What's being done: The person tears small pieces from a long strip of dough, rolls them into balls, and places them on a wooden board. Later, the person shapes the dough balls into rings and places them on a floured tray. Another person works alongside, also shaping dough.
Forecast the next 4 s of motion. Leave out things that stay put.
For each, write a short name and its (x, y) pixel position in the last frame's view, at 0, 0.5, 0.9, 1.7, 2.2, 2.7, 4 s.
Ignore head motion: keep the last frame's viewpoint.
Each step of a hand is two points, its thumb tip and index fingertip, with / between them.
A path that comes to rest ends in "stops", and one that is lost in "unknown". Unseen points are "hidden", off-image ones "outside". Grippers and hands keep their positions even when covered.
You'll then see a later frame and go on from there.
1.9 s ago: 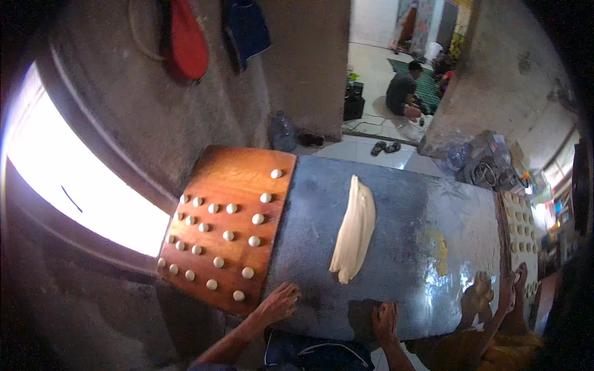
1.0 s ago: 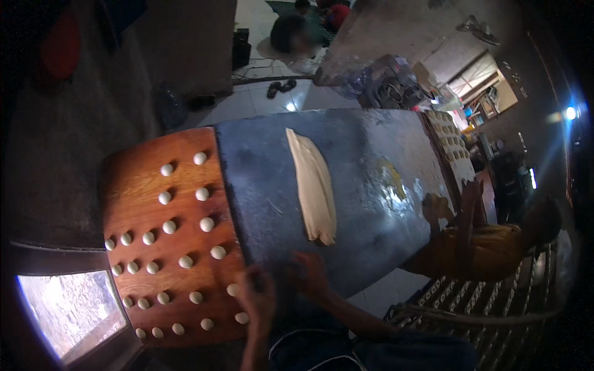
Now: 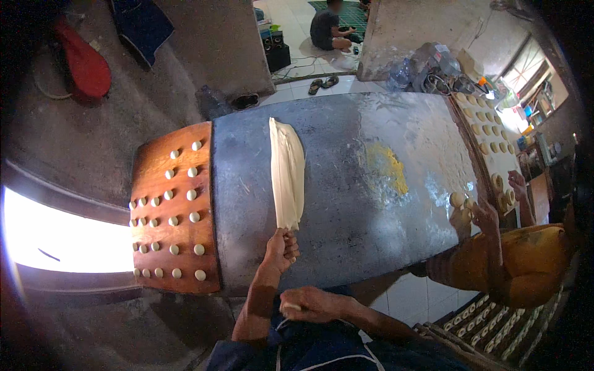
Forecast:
small dough ball: hidden hidden hidden hidden hidden (235, 260) (155, 175)
small dough ball: (291, 307) hidden hidden hidden hidden (362, 259) (159, 156)
left hand: (284, 231)/(291, 234) (272, 297)/(271, 291) (272, 242)/(261, 233) (257, 247)/(251, 244) (254, 254)/(258, 256) (235, 268)/(234, 256) (266, 244)/(265, 238)
right hand: (282, 305)/(278, 299) (295, 256)/(299, 251) (309, 269)/(312, 259) (335, 238)/(341, 232) (332, 259)/(334, 254) (350, 254)/(354, 249) (277, 230)/(274, 233)

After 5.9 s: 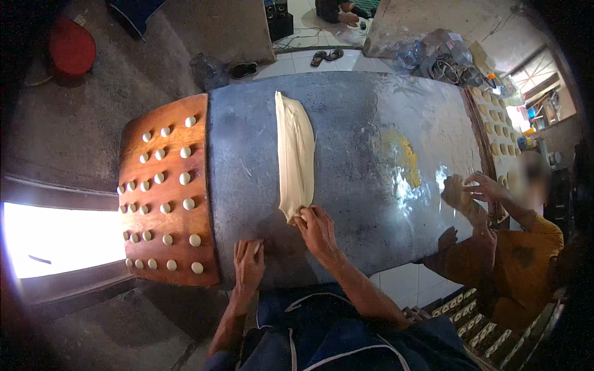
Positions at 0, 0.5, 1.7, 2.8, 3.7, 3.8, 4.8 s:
small dough ball: hidden (260, 267) hidden (132, 159) stops
small dough ball: hidden (350, 255) hidden (134, 139) stops
left hand: (260, 245)/(259, 239) (265, 260)/(259, 254) (260, 252)/(257, 247) (218, 255)/(217, 242) (294, 206)/(308, 213) (301, 211)/(311, 222) (265, 242)/(262, 237)
right hand: (299, 217)/(302, 213) (343, 253)/(352, 242) (353, 245)/(359, 243) (283, 232)/(290, 213) (307, 248)/(310, 242) (315, 277)/(313, 266) (339, 252)/(346, 241)

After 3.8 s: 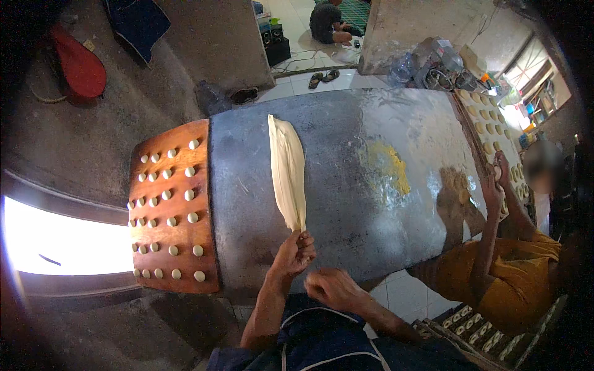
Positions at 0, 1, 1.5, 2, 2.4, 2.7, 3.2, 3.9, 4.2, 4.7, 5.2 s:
small dough ball: hidden (266, 258) (262, 252) (262, 252) (273, 249) (271, 263) (261, 266) (248, 269) (207, 266) (140, 181) (129, 188)
small dough ball: hidden (340, 265) (333, 265) (333, 249) (338, 258) (341, 265) (349, 262) (362, 257) (368, 255) (132, 153) (132, 167)
left hand: (295, 225)/(304, 235) (262, 255)/(259, 250) (313, 270)/(310, 259) (305, 239)/(302, 231) (273, 237)/(272, 229) (278, 259)/(272, 256) (276, 259)/(269, 257) (249, 262)/(247, 258) (214, 269)/(214, 257) (144, 182)/(133, 177) (229, 247)/(230, 247)
right hand: (306, 285)/(304, 276) (334, 265)/(341, 254) (331, 264)/(338, 249) (330, 247)/(331, 240) (329, 249)/(335, 234) (332, 264)/(337, 252) (314, 259)/(320, 249) (355, 252)/(359, 251) (358, 258)/(360, 247) (125, 160)/(120, 139) (263, 259)/(267, 248)

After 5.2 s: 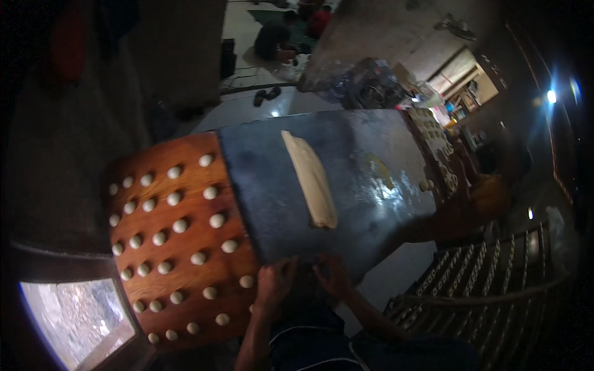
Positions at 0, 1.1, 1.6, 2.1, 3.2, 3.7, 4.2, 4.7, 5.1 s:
small dough ball: hidden hidden hidden (298, 270) hidden hidden (288, 286) (180, 148) (182, 143)
small dough ball: hidden hidden (343, 243) hidden hidden hidden (385, 251) (208, 107) (210, 139)
left hand: (294, 264)/(291, 265) (325, 244)/(326, 244) (328, 265)/(327, 260) (288, 253)/(274, 251) (296, 252)/(293, 251) (284, 275)/(281, 274) (291, 298)/(297, 285) (183, 157)/(168, 127) (237, 239)/(238, 247)
right hand: (316, 268)/(320, 256) (349, 254)/(343, 239) (348, 244)/(345, 233) (360, 243)/(362, 236) (352, 237)/(354, 231) (367, 245)/(371, 240) (379, 248)/(381, 242) (201, 118)/(214, 88) (313, 217)/(320, 198)

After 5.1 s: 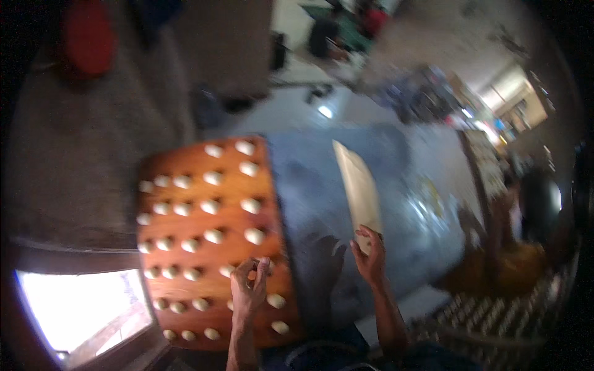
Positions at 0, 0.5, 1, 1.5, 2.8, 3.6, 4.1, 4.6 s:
long dough strip: (359, 193) (349, 203) (353, 204) (354, 197) stops
small dough ball: hidden hidden hidden hidden hidden hidden (322, 306) (176, 217)
small dough ball: hidden hidden hidden hidden hidden hidden (405, 282) (320, 214)
left hand: (266, 262)/(267, 268) (355, 255)/(363, 262) (353, 252)/(365, 262) (370, 271)/(364, 272) (347, 279)/(345, 276) (317, 281)/(317, 278) (327, 303)/(324, 291) (187, 211)/(168, 187)
right hand: (350, 242)/(361, 222) (367, 270)/(368, 257) (366, 270)/(369, 270) (354, 265)/(353, 270) (373, 278)/(379, 266) (399, 261)/(402, 257) (403, 278)/(406, 277) (314, 222)/(312, 194)

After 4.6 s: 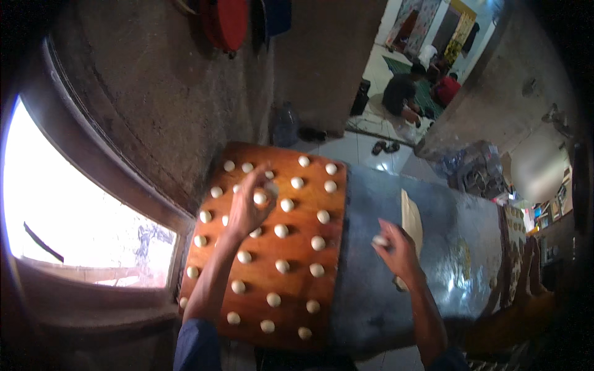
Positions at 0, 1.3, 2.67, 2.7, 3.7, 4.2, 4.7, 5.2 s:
long dough strip: (411, 228) (404, 245) stops
small dough ball: (303, 160) hidden (419, 334) (417, 330) (303, 163) stops
small dough ball: (261, 197) (258, 152) stops
small dough ball: (380, 241) (276, 157) stops
left hand: (273, 196)/(268, 168) (390, 295)/(401, 286) (386, 294)/(404, 280) (388, 294)/(405, 279) (251, 341)/(238, 326) (397, 308)/(411, 285) (402, 292)/(403, 275) (387, 272)/(382, 257)
right hand: (375, 245)/(382, 220) (388, 311)/(393, 308) (415, 322)/(422, 319) (416, 326)/(424, 323) (302, 178)/(312, 148) (381, 287)/(399, 262) (418, 320)/(426, 292) (434, 331)/(408, 335)

